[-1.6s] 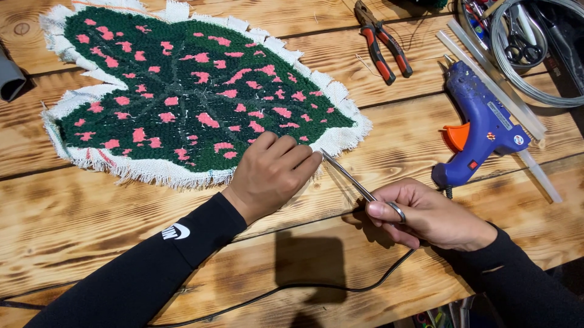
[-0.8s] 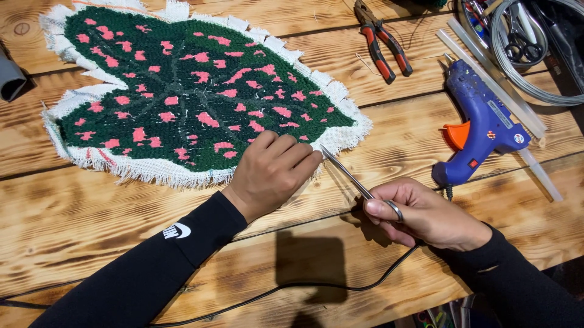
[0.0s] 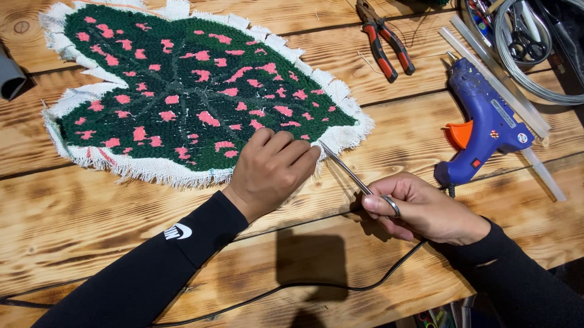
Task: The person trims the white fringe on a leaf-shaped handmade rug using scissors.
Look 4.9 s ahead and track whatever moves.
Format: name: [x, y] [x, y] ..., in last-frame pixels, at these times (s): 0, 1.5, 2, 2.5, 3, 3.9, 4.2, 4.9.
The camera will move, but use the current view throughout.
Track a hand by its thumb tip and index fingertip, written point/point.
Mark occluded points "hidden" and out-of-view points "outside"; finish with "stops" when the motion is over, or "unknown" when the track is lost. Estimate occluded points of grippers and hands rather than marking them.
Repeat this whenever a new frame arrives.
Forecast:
long silver scissors: [360, 184] [359, 185] [367, 187] [357, 197] [350, 202] [344, 203] [339, 206] [339, 203]
left hand: [311, 160]/[314, 149] [313, 165]/[309, 155] [312, 165]/[310, 154] [294, 170]/[296, 162] [291, 173]/[292, 167] [294, 174]/[296, 166] stops
right hand: [366, 200]/[374, 224] [365, 199]/[375, 222] [374, 201]/[384, 229] [372, 211]/[377, 237] [365, 217]/[372, 243] [350, 217]/[364, 242] [341, 222]/[357, 242] [341, 220]/[359, 242]

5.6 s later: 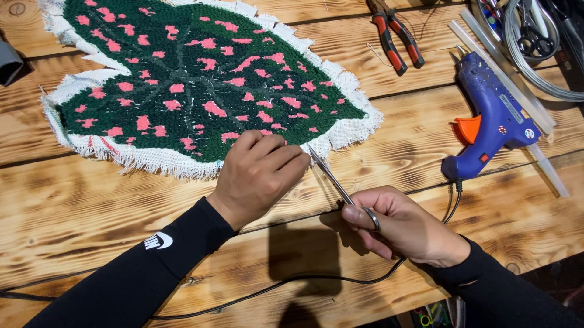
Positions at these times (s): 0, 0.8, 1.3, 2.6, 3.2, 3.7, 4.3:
green leaf-shaped rug with pink spots and white fringe: [201, 84] [199, 84] [198, 83] [214, 83] stops
long silver scissors: [345, 194] [345, 194] [342, 192] [367, 193] [352, 193] [350, 193] [340, 193]
left hand: [299, 167]/[302, 157] [301, 167]/[301, 157] [300, 166]/[300, 157] [304, 146]/[307, 143] [292, 153]/[298, 146] [295, 154]/[300, 147] [297, 155]/[302, 146]
right hand: [347, 209]/[362, 234] [347, 207]/[361, 233] [344, 209]/[361, 232] [378, 210]/[383, 239] [360, 204]/[364, 234] [357, 206]/[362, 235] [341, 208]/[351, 235]

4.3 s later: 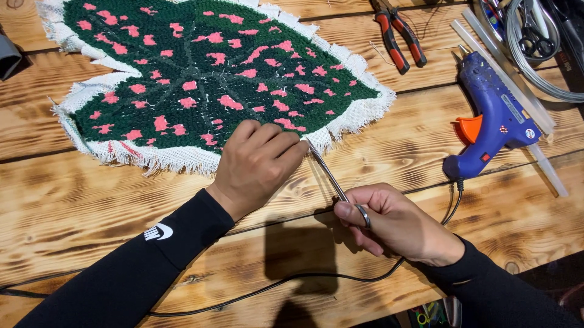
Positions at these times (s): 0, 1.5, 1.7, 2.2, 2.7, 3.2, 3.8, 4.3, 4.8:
long silver scissors: [339, 190] [335, 190] [338, 190] [335, 191] [337, 190] [338, 189] [340, 186] [357, 188] [340, 188]
left hand: [296, 153]/[302, 144] [298, 152]/[297, 148] [299, 152]/[297, 149] [301, 153]/[297, 149] [300, 153]/[297, 149] [300, 154]/[297, 148] [294, 150]/[289, 140] [289, 139]/[289, 137] [292, 147]/[290, 143]
right hand: [340, 206]/[351, 232] [334, 205]/[345, 228] [339, 203]/[352, 229] [333, 204]/[344, 228] [336, 204]/[347, 231] [339, 202]/[350, 229] [344, 194]/[352, 220] [363, 200]/[366, 228] [345, 201]/[352, 229]

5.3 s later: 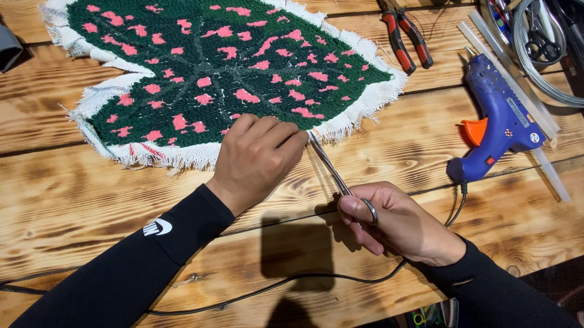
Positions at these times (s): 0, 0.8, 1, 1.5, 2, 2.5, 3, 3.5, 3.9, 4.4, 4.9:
long silver scissors: [342, 185] [339, 189] [342, 187] [340, 186] [343, 186] [339, 190] [337, 193] [336, 193] [335, 192] stops
left hand: [300, 144]/[301, 138] [300, 145]/[302, 139] [302, 144]/[302, 138] [303, 144]/[302, 138] [303, 144]/[300, 140] [285, 151]/[287, 129] [290, 151]/[286, 142] [291, 149]/[283, 143] [291, 147]/[285, 143] [291, 147]/[283, 148] [289, 151]/[281, 151]
right hand: [347, 199]/[354, 226] [338, 205]/[350, 229] [343, 203]/[354, 229] [337, 201]/[343, 225] [344, 201]/[356, 226] [344, 204]/[352, 230] [344, 207]/[358, 237] [341, 208]/[359, 237] [337, 206]/[350, 236] [334, 208]/[345, 232] [333, 203]/[346, 229]

